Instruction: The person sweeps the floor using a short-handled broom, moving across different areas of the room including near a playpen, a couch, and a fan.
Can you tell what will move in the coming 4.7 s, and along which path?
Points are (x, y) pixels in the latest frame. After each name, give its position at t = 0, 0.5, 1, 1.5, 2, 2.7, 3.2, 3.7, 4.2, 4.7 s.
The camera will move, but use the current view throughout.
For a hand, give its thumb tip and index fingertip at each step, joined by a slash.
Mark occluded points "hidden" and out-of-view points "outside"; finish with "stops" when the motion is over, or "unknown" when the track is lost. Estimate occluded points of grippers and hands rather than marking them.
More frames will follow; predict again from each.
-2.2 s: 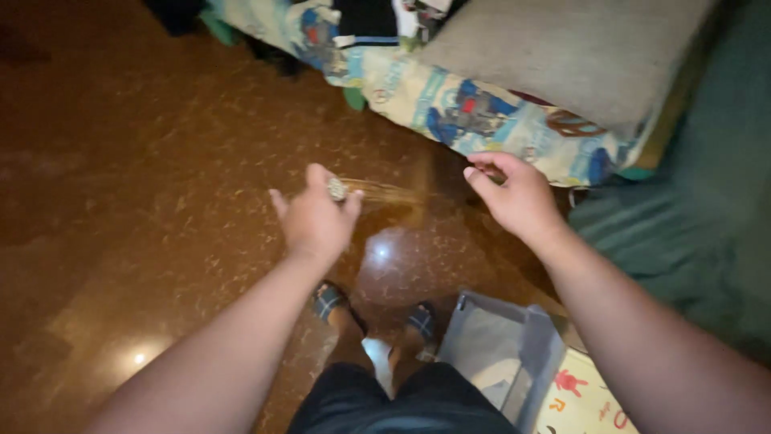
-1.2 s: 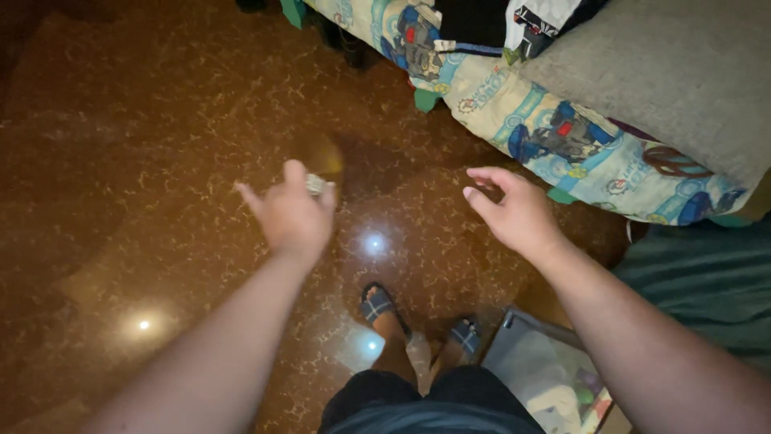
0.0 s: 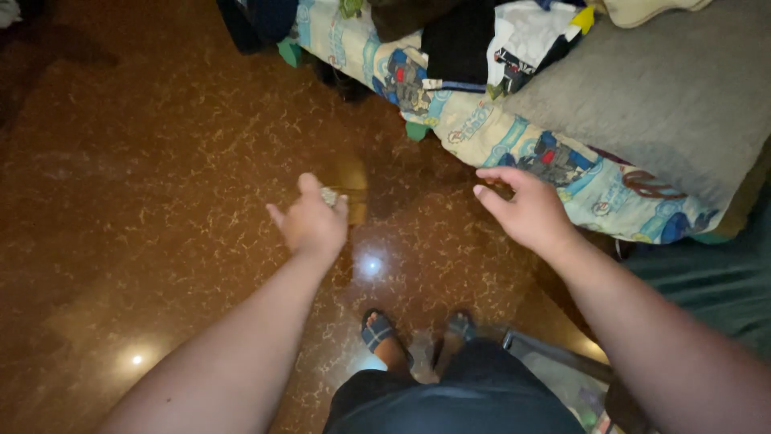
short-handled straw broom: (345, 194) (461, 174) (372, 140) (354, 105) (232, 103) (238, 59) (175, 11) outside (238, 108) (398, 240)
left hand: (341, 201)/(318, 189) (435, 168)/(412, 154) (364, 140)/(341, 137) (332, 114)/(306, 118) (227, 109)/(202, 111) (233, 61)/(207, 54) (200, 22)/(179, 26) outside (259, 98)/(214, 126) (390, 278)/(368, 336)
right hand: (478, 191)/(482, 173) (499, 133)/(498, 117) (486, 96)/(480, 85) (422, 62)/(417, 54) (327, 31)/(327, 23) (294, 1)/outside outside outside (262, 123)/(240, 119) (388, 241)/(359, 251)

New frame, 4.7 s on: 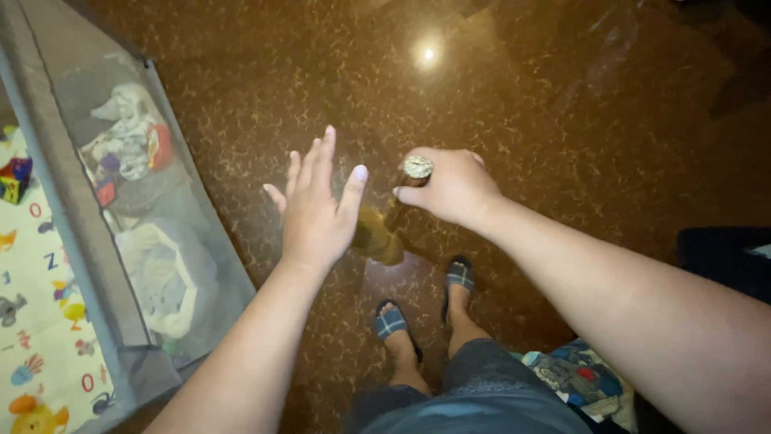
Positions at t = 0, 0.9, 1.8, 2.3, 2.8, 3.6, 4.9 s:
short-handled straw broom: (395, 211) (590, 166) (412, 129) (470, 121) (494, 67) (327, 61) (300, 1)
left hand: (363, 171)/(330, 130) (430, 153)/(389, 117) (406, 126)/(351, 92) (349, 116)/(313, 81) (332, 68)/(297, 31) (276, 48)/(239, 14) outside
right hand: (398, 198)/(405, 172) (615, 172)/(630, 158) (425, 131)/(422, 109) (510, 107)/(525, 104) (509, 74)/(525, 57) (354, 54)/(365, 44) outside

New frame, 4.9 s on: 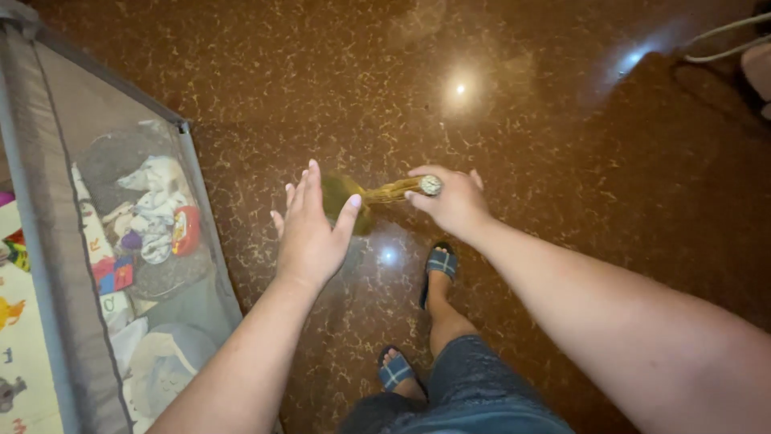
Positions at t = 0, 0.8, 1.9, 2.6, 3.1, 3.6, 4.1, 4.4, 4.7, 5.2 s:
short-handled straw broom: (379, 194) (592, 116) outside outside outside outside outside outside outside outside
left hand: (355, 200)/(308, 162) (421, 65)/(384, 35) outside outside outside outside outside outside outside outside
right hand: (408, 199)/(412, 178) (620, 111)/(642, 107) outside outside outside outside outside outside outside outside

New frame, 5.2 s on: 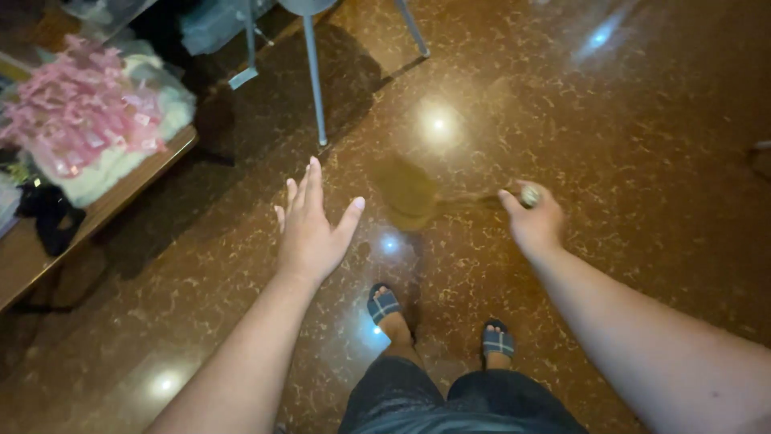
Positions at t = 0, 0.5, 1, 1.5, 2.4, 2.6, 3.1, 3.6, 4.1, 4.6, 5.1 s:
short-handled straw broom: (448, 200) (563, 172) (401, 95) (458, 109) outside outside (500, 9) outside outside outside outside
left hand: (362, 206)/(311, 159) (359, 186)/(309, 132) (349, 154)/(294, 106) (379, 101)/(329, 55) (431, 0)/outside outside outside outside outside outside outside
right hand: (504, 195)/(523, 187) (587, 183)/(609, 171) (457, 99)/(473, 84) (495, 108)/(513, 102) outside outside (522, 28)/(543, 25) (606, 1)/outside outside outside outside

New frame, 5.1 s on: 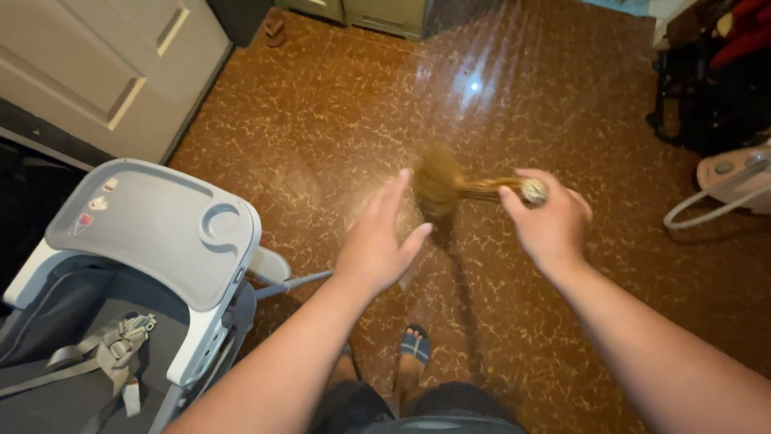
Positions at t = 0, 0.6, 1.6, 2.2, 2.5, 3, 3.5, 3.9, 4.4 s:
short-handled straw broom: (472, 189) (322, 129) (174, 129) (315, 152) (269, 120) (176, 91) (333, 88) (346, 40) outside
left hand: (428, 229)/(404, 169) (332, 134)/(315, 109) (183, 128)/(162, 115) (306, 152)/(299, 141) (247, 121)/(236, 110) (189, 91)/(166, 76) (334, 99)/(323, 84) (322, 41)/(310, 29) outside
right hand: (505, 193)/(521, 175) (320, 129)/(330, 92) (352, 104)/(367, 105) (371, 111)/(386, 113) (367, 95)/(383, 97) (383, 77)/(404, 70) (413, 25)/(436, 3) outside outside

